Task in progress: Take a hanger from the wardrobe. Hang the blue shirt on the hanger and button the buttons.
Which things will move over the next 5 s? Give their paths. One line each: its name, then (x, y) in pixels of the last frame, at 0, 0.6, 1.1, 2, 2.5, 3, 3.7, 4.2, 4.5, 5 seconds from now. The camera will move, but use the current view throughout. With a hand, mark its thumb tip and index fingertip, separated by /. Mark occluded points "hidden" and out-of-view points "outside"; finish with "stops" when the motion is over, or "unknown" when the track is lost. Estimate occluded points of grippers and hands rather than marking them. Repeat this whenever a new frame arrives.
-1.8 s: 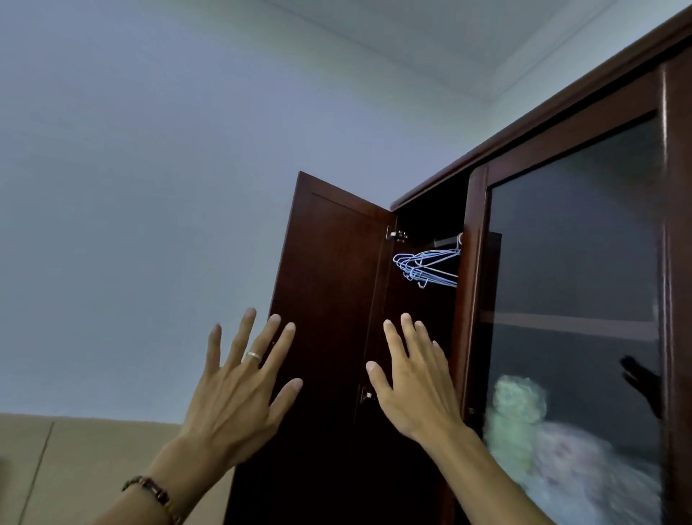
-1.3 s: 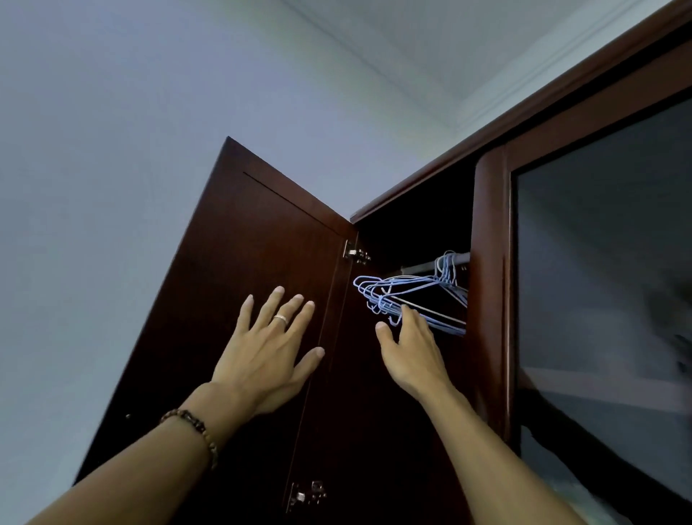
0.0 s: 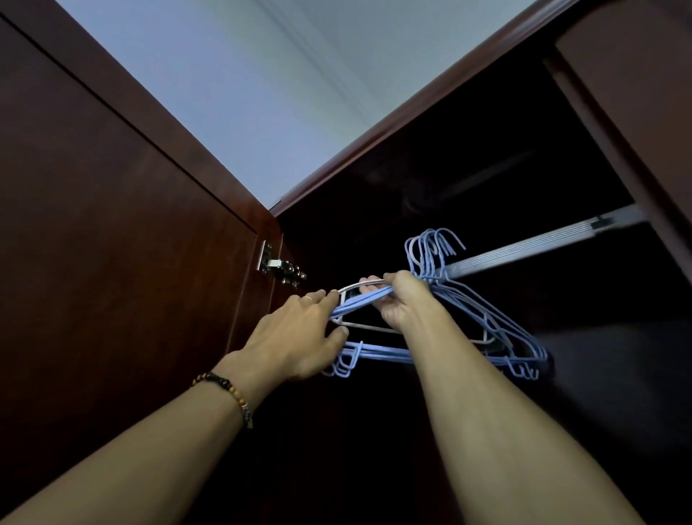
bunch of light blue hangers: (441, 314) (391, 445) hidden hidden hidden hidden hidden hidden hidden hidden
left hand: (348, 322)/(338, 281) (228, 440)/(232, 367) unknown
right hand: (381, 281)/(374, 280) (302, 361)/(301, 357) unknown

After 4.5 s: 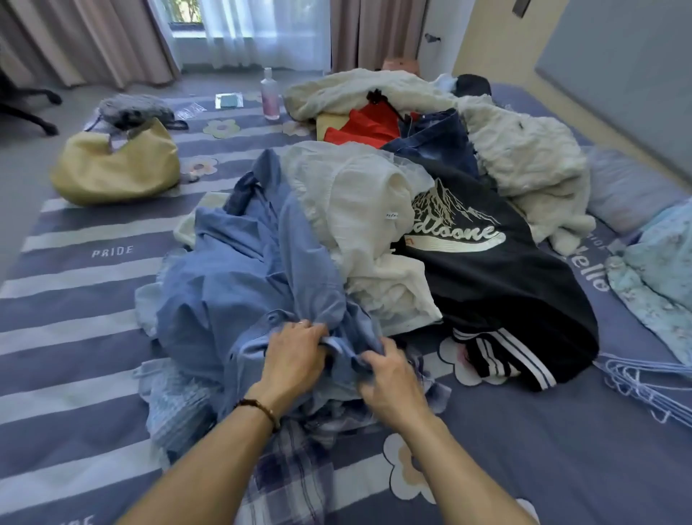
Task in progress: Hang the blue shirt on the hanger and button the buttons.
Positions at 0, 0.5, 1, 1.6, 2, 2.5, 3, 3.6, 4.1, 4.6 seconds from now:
blue denim shirt: (254, 292) (271, 293) (436, 386) outside outside outside (670, 430) outside outside outside
left hand: (316, 344)/(319, 344) (448, 303)/(432, 308) unknown
right hand: (357, 378)/(354, 355) (549, 299)/(551, 310) unknown

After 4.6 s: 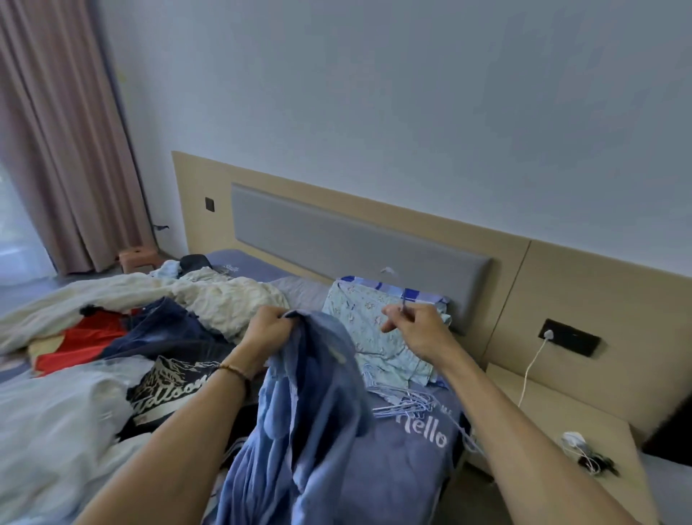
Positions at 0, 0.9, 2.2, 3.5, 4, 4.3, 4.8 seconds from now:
single light blue hanger: (402, 341) (328, 372) (266, 330) (317, 299) (310, 297) (330, 287) (327, 312)
blue denim shirt: (303, 422) (268, 458) (225, 448) (318, 432) (321, 428) (314, 420) (331, 442)
left hand: (291, 322)/(291, 335) (312, 312)/(310, 324) (229, 294)/(214, 302) (284, 312)/(277, 270) (314, 331)/(323, 327) (287, 345)/(281, 357) (326, 339)/(320, 337)
right hand: (383, 309)/(380, 329) (337, 339)/(339, 365) (367, 346)/(350, 322) (326, 315)/(328, 331) (312, 315)/(318, 330) (343, 300)/(341, 296) (349, 314)/(339, 306)

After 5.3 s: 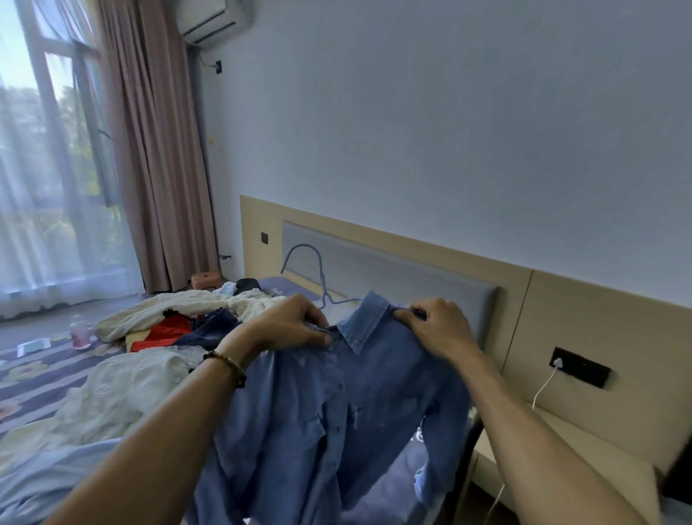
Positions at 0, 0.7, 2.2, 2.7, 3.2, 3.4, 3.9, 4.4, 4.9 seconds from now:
single light blue hanger: (327, 305) (234, 372) (182, 454) stops
blue denim shirt: (341, 417) (256, 469) (201, 519) outside outside outside (201, 515) stops
left hand: (329, 339)/(330, 341) (233, 397)/(233, 398) (189, 492)/(182, 485) (175, 507)/(181, 495) (177, 502)/(178, 501) (176, 501)/(177, 503) (191, 489)/(190, 485) (193, 486)/(195, 483) (196, 482)/(197, 483)
right hand: (395, 308)/(420, 331) (283, 354)/(288, 358) (185, 512)/(177, 506) (184, 494)/(185, 493) (196, 492)/(195, 491) (198, 489)/(197, 489) (196, 480)/(194, 481) stops

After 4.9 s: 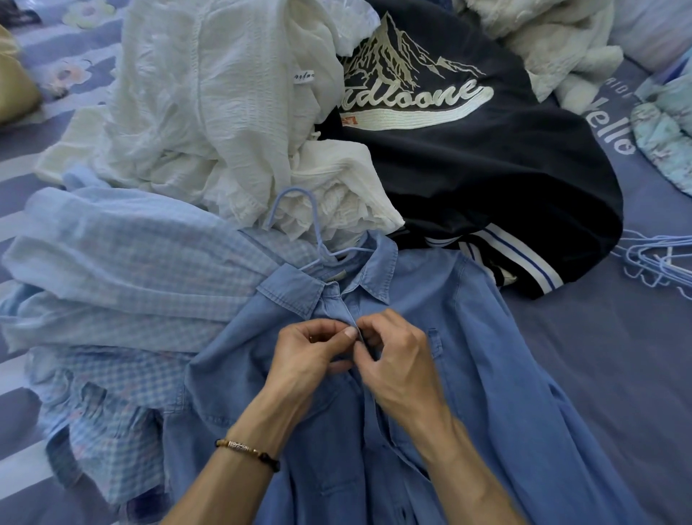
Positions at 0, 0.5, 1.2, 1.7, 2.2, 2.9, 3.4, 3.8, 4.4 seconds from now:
blue denim shirt: (368, 406) (368, 407) (363, 418) (363, 420) (370, 428) (370, 426) (376, 426) (378, 429) (377, 438)
left hand: (355, 331)/(357, 336) (354, 331)/(354, 339) (330, 382)/(328, 372) (345, 398)/(346, 402) (361, 389)/(364, 396) (367, 383)/(369, 392) (367, 382)/(372, 391) (367, 387)/(371, 394) (377, 409)/(350, 401)
right hand: (355, 334)/(356, 332) (363, 330)/(363, 330) (363, 385)/(356, 381) (371, 384)/(365, 389) (371, 386)/(369, 397) (364, 391)/(364, 391) (372, 387)/(371, 389) (373, 394)/(372, 403) (401, 443)/(385, 439)

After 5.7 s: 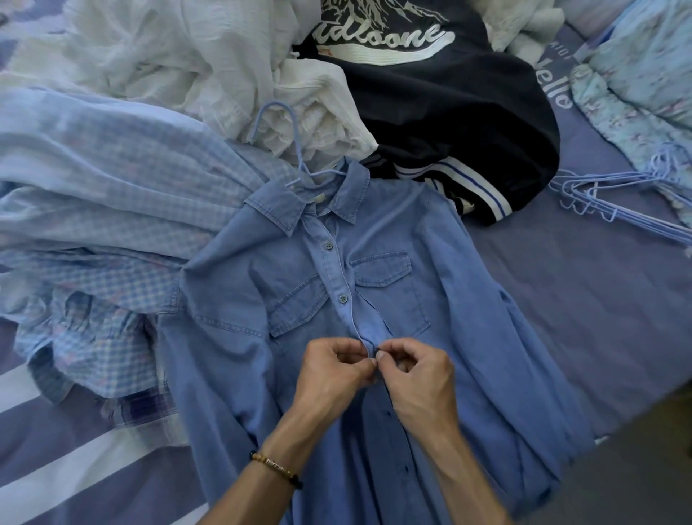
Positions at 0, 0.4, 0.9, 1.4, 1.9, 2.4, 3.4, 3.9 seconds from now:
blue denim shirt: (359, 344) (358, 344) (358, 342) (354, 351) (352, 362) (365, 372) (382, 376) (382, 375)
left hand: (374, 363)/(374, 362) (373, 353)/(377, 359) (374, 354)/(376, 361) (360, 354)/(361, 361) (347, 427)/(341, 433) (391, 430)/(395, 446) (423, 429)/(426, 431) (420, 430)/(423, 428)
right hand: (379, 354)/(376, 351) (384, 358)/(374, 350) (384, 355)/(373, 353) (366, 386)/(373, 399) (391, 406)/(386, 408) (419, 407)/(418, 411) (435, 425)/(431, 423) (434, 423)/(434, 425)

